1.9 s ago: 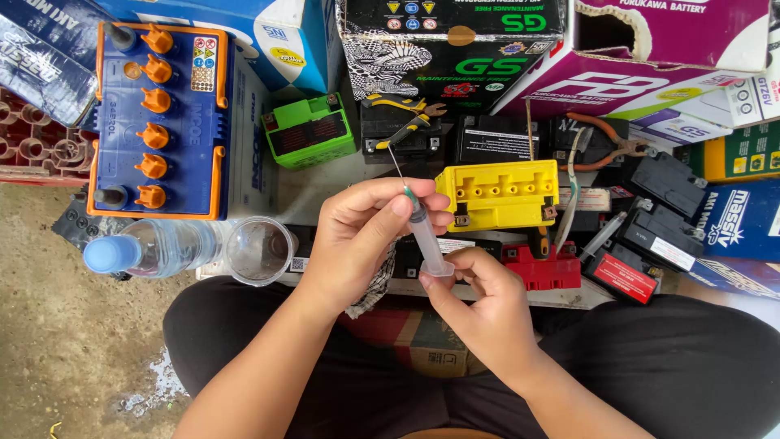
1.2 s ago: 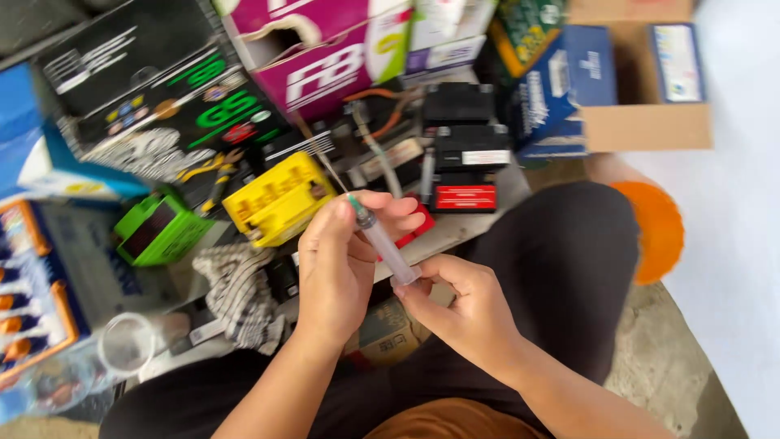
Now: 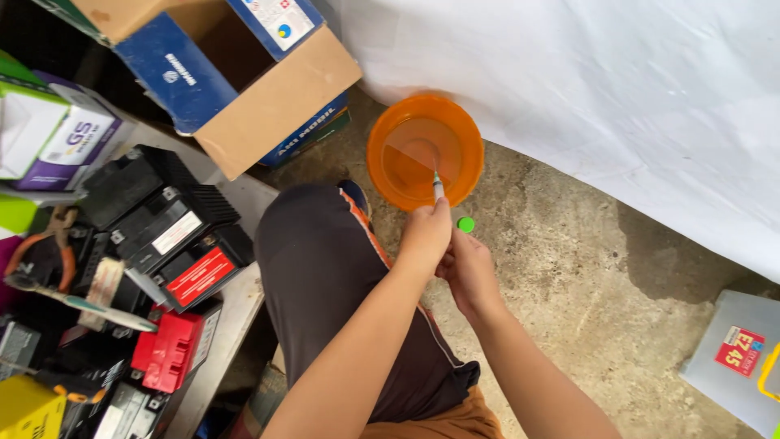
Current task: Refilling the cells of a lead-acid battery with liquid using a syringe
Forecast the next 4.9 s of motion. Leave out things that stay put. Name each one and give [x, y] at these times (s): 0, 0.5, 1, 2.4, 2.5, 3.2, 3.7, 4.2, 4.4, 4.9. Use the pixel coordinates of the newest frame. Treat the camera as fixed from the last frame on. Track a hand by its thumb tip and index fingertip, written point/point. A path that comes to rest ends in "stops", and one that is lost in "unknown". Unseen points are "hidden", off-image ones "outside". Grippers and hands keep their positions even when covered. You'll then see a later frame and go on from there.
clear plastic syringe: [439, 193] [428, 193] [430, 192] [429, 193] [429, 194] [442, 183] [440, 173] [341, 303] [283, 346] outside
needle with green hub: [435, 171] [425, 175] [427, 173] [426, 174] [426, 174] [443, 153] [439, 129] [351, 243] [280, 283] [99, 436]
left hand: [444, 199]/[452, 223] [435, 201]/[445, 214] [429, 201]/[440, 211] [424, 199]/[435, 208] [424, 198]/[435, 209] [444, 191]/[452, 197] [442, 193]/[456, 183] [338, 331]/[368, 304] [280, 382]/[316, 345] outside
right hand: [443, 230]/[440, 240] [438, 213]/[433, 228] [434, 219]/[437, 236] [438, 249]/[431, 256] [439, 250]/[432, 257] [434, 238]/[460, 196] [449, 232]/[454, 215] [357, 258]/[338, 247] [291, 298]/[281, 288] [148, 433]/[135, 432]

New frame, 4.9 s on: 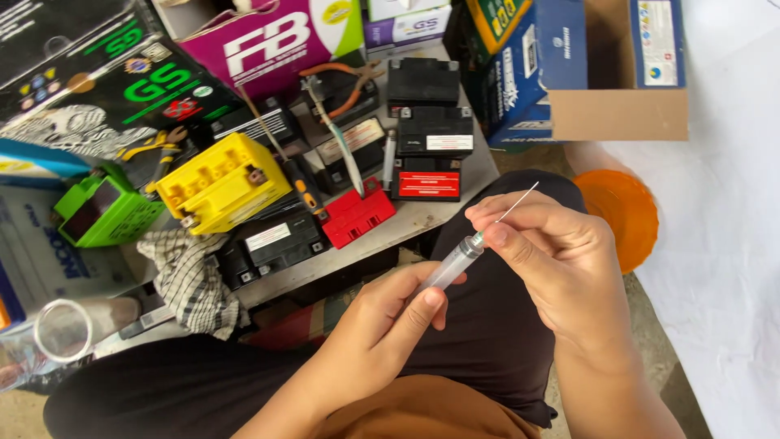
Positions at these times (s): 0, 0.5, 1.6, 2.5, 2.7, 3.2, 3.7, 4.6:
clear plastic syringe: [448, 270] [332, 239] [282, 194] [295, 171] [311, 180] [351, 179] [347, 180] [470, 180]
needle with green hub: [501, 217] [485, 203] hidden hidden hidden hidden [407, 111] [407, 111]
left hand: [437, 296]/[461, 283] [337, 267]/[370, 250] [290, 215]/[317, 205] [296, 199]/[320, 181] [307, 199]/[305, 182] [334, 201]/[345, 190] [339, 196]/[345, 189] [448, 205]/[451, 181]
right hand: [491, 240]/[492, 232] [454, 236]/[446, 225] [359, 319]/[351, 314] [413, 265]/[407, 260] [428, 143]/[426, 133] [419, 132]/[416, 121] [417, 140]/[431, 93] [419, 306]/[456, 206]

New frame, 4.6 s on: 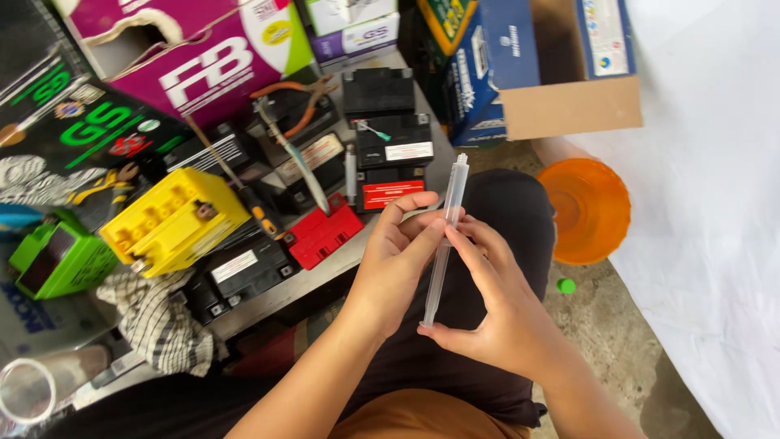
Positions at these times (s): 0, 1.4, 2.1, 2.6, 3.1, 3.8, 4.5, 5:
clear plastic syringe: [455, 196] [600, 232] [575, 217] [567, 213] [554, 213] [562, 208] [608, 200] [641, 205]
left hand: [437, 226]/[435, 199] [609, 236]/[586, 250] [579, 226]/[570, 243] [564, 222]/[560, 239] [548, 224]/[544, 235] [547, 217]/[547, 230] [601, 223]/[596, 225] [614, 255]/[605, 211]
right hand: [424, 332]/[445, 227] [607, 257]/[613, 245] [580, 234]/[584, 235] [575, 228]/[576, 230] [563, 227]/[564, 232] [565, 238]/[568, 241] [562, 261]/[611, 247] [568, 274]/[619, 219]

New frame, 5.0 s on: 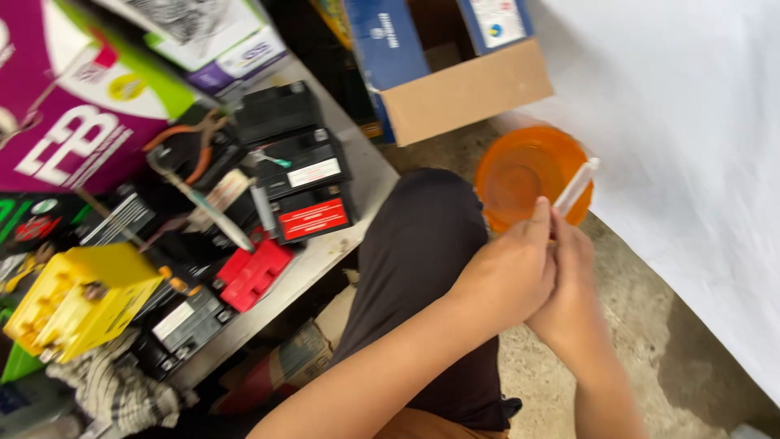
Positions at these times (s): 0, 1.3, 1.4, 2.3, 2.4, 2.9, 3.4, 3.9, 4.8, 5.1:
clear plastic syringe: [574, 189] [578, 246] [588, 256] [598, 260] [600, 260] [604, 262] [582, 248] [548, 251] [538, 247] [541, 246]
needle with green hub: [278, 161] [511, 199] [533, 205] [547, 205] [548, 206] [545, 212] [565, 196] [542, 203] stops
left hand: [553, 255]/[539, 202] [517, 212]/[528, 194] [542, 217]/[557, 199] [561, 219]/[583, 208] [558, 220]/[584, 208] [555, 222]/[590, 200] [554, 196]/[552, 147] [550, 212]/[528, 185] [548, 208]/[535, 184] [546, 205]/[533, 185]
right hand: [514, 281]/[553, 210] [545, 432]/[585, 291] outside/[596, 307] outside/[612, 300] [648, 435]/[612, 297] [720, 427]/[637, 284] [562, 394]/[587, 282] [513, 388]/[550, 272] [490, 367]/[524, 278] [501, 375]/[532, 273]

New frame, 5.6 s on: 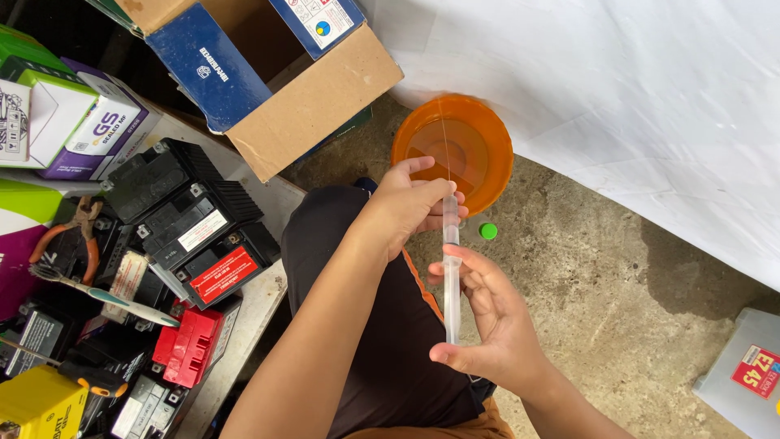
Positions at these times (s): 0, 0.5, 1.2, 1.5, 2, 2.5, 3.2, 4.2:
clear plastic syringe: [451, 222] [452, 226] [452, 229] [451, 231] [450, 231] [447, 235] stops
needle with green hub: [448, 172] [452, 179] [449, 181] [449, 185] stops
left hand: [445, 186]/[427, 162] [448, 199]/[434, 171] [461, 179]/[455, 214] [455, 172]/[455, 205] [432, 165]/[434, 168] [441, 195]/[433, 174] [443, 202]/[425, 171] [448, 201]/[428, 179]
right hand: [434, 356]/[449, 251] [428, 341]/[448, 254] [435, 317]/[449, 247] [433, 311]/[447, 245] [431, 308]/[442, 248] [428, 310]/[439, 252] [426, 311]/[437, 257] [427, 306]/[434, 261]

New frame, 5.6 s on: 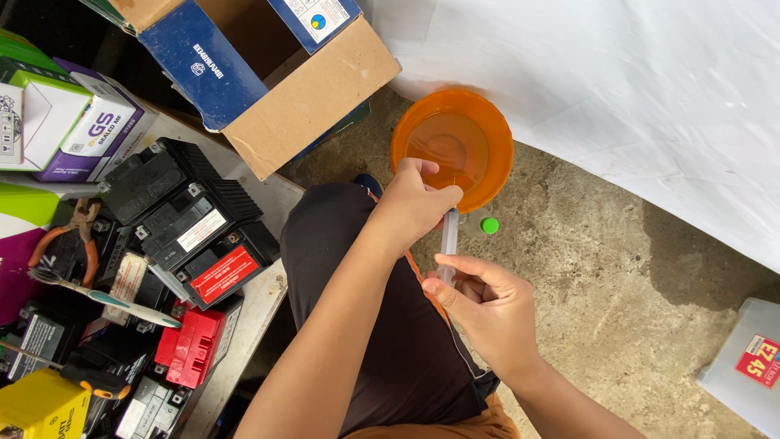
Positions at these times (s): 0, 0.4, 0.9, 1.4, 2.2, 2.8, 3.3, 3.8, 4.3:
clear plastic syringe: [448, 239] [448, 239] [407, 261] [243, 414] outside outside outside outside outside
needle with green hub: [455, 180] [458, 175] [393, 178] [193, 327] outside outside outside outside outside
left hand: [450, 195]/[432, 172] [450, 189]/[434, 166] [388, 207]/[362, 162] [169, 394]/[127, 337] outside outside outside outside outside
right hand: [430, 290]/[437, 263] [425, 292]/[431, 265] [401, 326]/[409, 312] outside outside outside outside outside outside

